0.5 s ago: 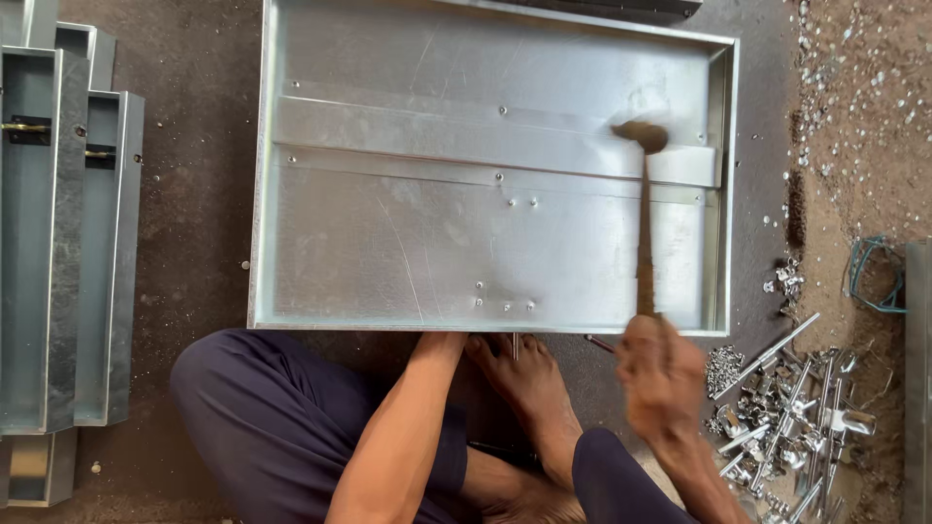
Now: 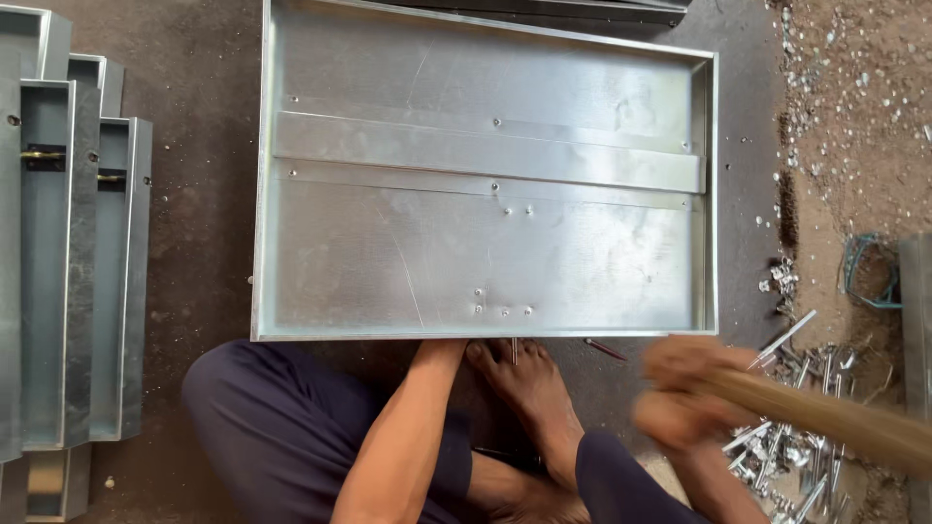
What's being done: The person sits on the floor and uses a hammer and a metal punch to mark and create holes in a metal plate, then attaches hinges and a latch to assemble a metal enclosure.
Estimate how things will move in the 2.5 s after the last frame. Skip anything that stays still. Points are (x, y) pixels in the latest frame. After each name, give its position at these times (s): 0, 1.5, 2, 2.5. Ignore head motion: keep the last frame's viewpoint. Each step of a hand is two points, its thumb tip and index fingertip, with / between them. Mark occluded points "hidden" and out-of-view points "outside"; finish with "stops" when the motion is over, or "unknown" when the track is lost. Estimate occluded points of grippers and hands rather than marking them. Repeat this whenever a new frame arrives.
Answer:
wooden-handled hammer: (815, 413) (621, 245) (674, 227) (867, 417)
shallow rectangular metal panel with center rib: (486, 178) (542, 168) (551, 183) (547, 173)
left hand: (453, 256)/(472, 253) (511, 313)/(568, 246) (501, 308)/(569, 256) (499, 315)/(567, 258)
right hand: (683, 367)/(645, 368) (643, 333)/(629, 354) (670, 344)/(647, 364) (636, 357)/(620, 373)

